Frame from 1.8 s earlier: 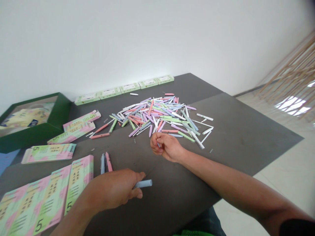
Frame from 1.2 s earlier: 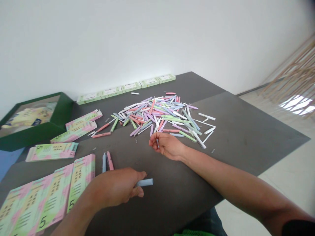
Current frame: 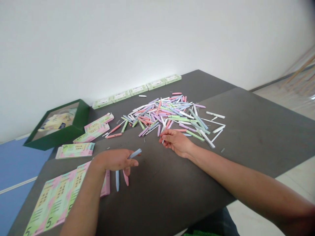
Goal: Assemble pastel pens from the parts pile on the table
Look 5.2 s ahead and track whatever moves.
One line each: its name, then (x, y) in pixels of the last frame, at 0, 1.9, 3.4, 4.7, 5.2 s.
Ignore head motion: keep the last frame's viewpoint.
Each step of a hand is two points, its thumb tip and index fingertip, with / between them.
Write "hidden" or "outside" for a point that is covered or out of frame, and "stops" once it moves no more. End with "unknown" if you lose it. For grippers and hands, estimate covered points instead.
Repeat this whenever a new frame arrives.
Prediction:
light blue pen rear barrel: (135, 154) (137, 160) (125, 158) (128, 163) (131, 165)
white ink refill: hidden (163, 133) (157, 139) (140, 141) (154, 140)
left hand: (143, 167)/(134, 175) (138, 173)/(138, 173) (131, 168)/(137, 152) (130, 174)/(137, 171) (132, 176)/(141, 159)
right hand: (162, 137)/(162, 136) (152, 155)/(146, 145) (158, 138)/(158, 137) (145, 144)/(143, 142) (157, 143)/(157, 143)

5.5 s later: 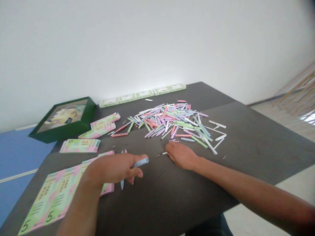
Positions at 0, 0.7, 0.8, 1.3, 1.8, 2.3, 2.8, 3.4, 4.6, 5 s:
light blue pen rear barrel: (141, 163) (142, 162) (142, 162) (142, 163) (143, 163) (143, 165) (144, 166) stops
white ink refill: (165, 153) (166, 153) (167, 153) (166, 153) (165, 154) (164, 153) (159, 154) (163, 153) (158, 142) (165, 139)
small metal spring: (158, 155) (158, 155) (158, 155) (158, 155) (158, 155) (157, 154) (156, 154) (156, 154) (153, 138) hidden
right hand: (169, 154)/(169, 154) (170, 153)/(170, 153) (170, 153)/(171, 153) (169, 154)/(170, 154) (169, 154)/(169, 154) (168, 155)/(168, 155) (160, 157)/(158, 153) (165, 155)/(164, 151) (162, 145)/(162, 145) (164, 138)/(165, 137)

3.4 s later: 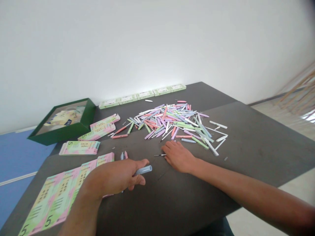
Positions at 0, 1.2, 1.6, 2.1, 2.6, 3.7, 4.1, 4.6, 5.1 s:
light blue pen rear barrel: (144, 170) (144, 171) (143, 171) (144, 172) (144, 172) (145, 174) (146, 174) (143, 160) (141, 153)
white ink refill: (163, 155) (158, 143) (165, 141) (169, 137) (170, 142) (172, 142) (171, 141) (170, 148) (168, 155)
small metal spring: (157, 155) (153, 140) hidden hidden hidden hidden hidden hidden hidden
left hand: (143, 179)/(147, 164) (141, 179)/(148, 166) (141, 179)/(149, 166) (143, 180)/(149, 167) (144, 180)/(150, 170) (144, 181)/(149, 167) (145, 181)/(150, 172) (144, 171)/(146, 166) (144, 164)/(146, 148)
right hand: (165, 157)/(164, 152) (162, 147)/(162, 147) (164, 139)/(165, 139) (173, 130)/(161, 125) (170, 132)/(166, 136) (173, 128)/(170, 133) (173, 129)/(168, 133) (167, 134)/(163, 136) (161, 142)/(158, 145)

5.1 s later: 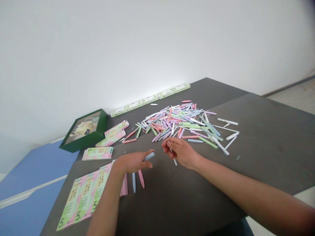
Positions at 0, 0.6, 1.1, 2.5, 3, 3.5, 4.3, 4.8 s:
light blue pen rear barrel: (149, 156) (152, 157) (154, 161) (145, 163) hidden hidden (148, 161) (150, 162)
light blue pen front barrel: (195, 141) (195, 141) (195, 141) (195, 141) (194, 141) (188, 141) (180, 147) (174, 151)
white ink refill: (173, 157) (171, 147) (167, 148) (161, 157) hidden hidden (162, 155) (163, 156)
left hand: (152, 166)/(154, 151) (156, 167)/(157, 149) (157, 170)/(162, 154) (150, 172)/(153, 171) unknown
right hand: (165, 145)/(162, 148) (172, 131)/(170, 133) (177, 133)/(174, 135) (158, 168)/(159, 152) (198, 142)/(197, 138) (193, 143)/(190, 141) (188, 148)/(181, 145) (182, 152)/(176, 149)

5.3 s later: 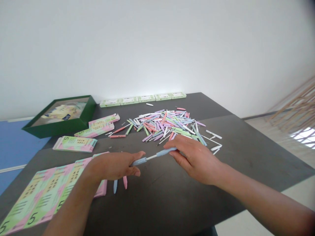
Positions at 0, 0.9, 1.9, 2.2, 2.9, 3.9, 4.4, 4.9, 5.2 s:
light blue pen rear barrel: (140, 161) (141, 164) (140, 167) (141, 167) (142, 169) stops
light blue pen front barrel: (166, 151) (156, 158) (157, 163) (157, 163) (157, 165) (153, 168) stops
left hand: (139, 172)/(145, 154) (139, 176)/(146, 160) (137, 179)/(146, 159) (138, 179)/(147, 158) (138, 181)/(148, 159) (138, 182)/(148, 166) (139, 184)/(148, 167) unknown
right hand: (173, 155)/(166, 151) (162, 161)/(157, 158) (158, 167)/(158, 164) (160, 168)/(156, 163) (156, 171)/(160, 167) (157, 172)/(159, 168) (160, 171)/(163, 168) (161, 181)/(157, 163) (161, 176)/(162, 168)

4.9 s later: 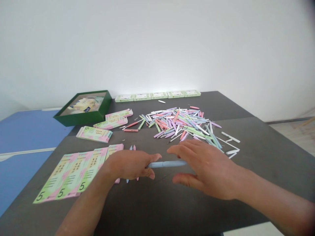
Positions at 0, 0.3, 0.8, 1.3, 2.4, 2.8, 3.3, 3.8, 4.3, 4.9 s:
light blue pen rear barrel: (155, 165) (155, 165) (155, 165) (156, 165) (157, 167) (156, 167) (158, 165) (163, 157) (165, 150) (180, 141)
light blue pen front barrel: (172, 164) (172, 164) (175, 164) (175, 164) (174, 166) (171, 165) (176, 163) (178, 141) (165, 157) (184, 137)
right hand: (176, 176)/(171, 159) (175, 172)/(176, 165) (177, 173)/(176, 162) (177, 171)/(179, 166) (174, 172)/(179, 167) (177, 170)/(179, 170) (176, 176)/(167, 156) (175, 142)/(171, 146) (163, 152)/(165, 154) (184, 132)/(184, 138)

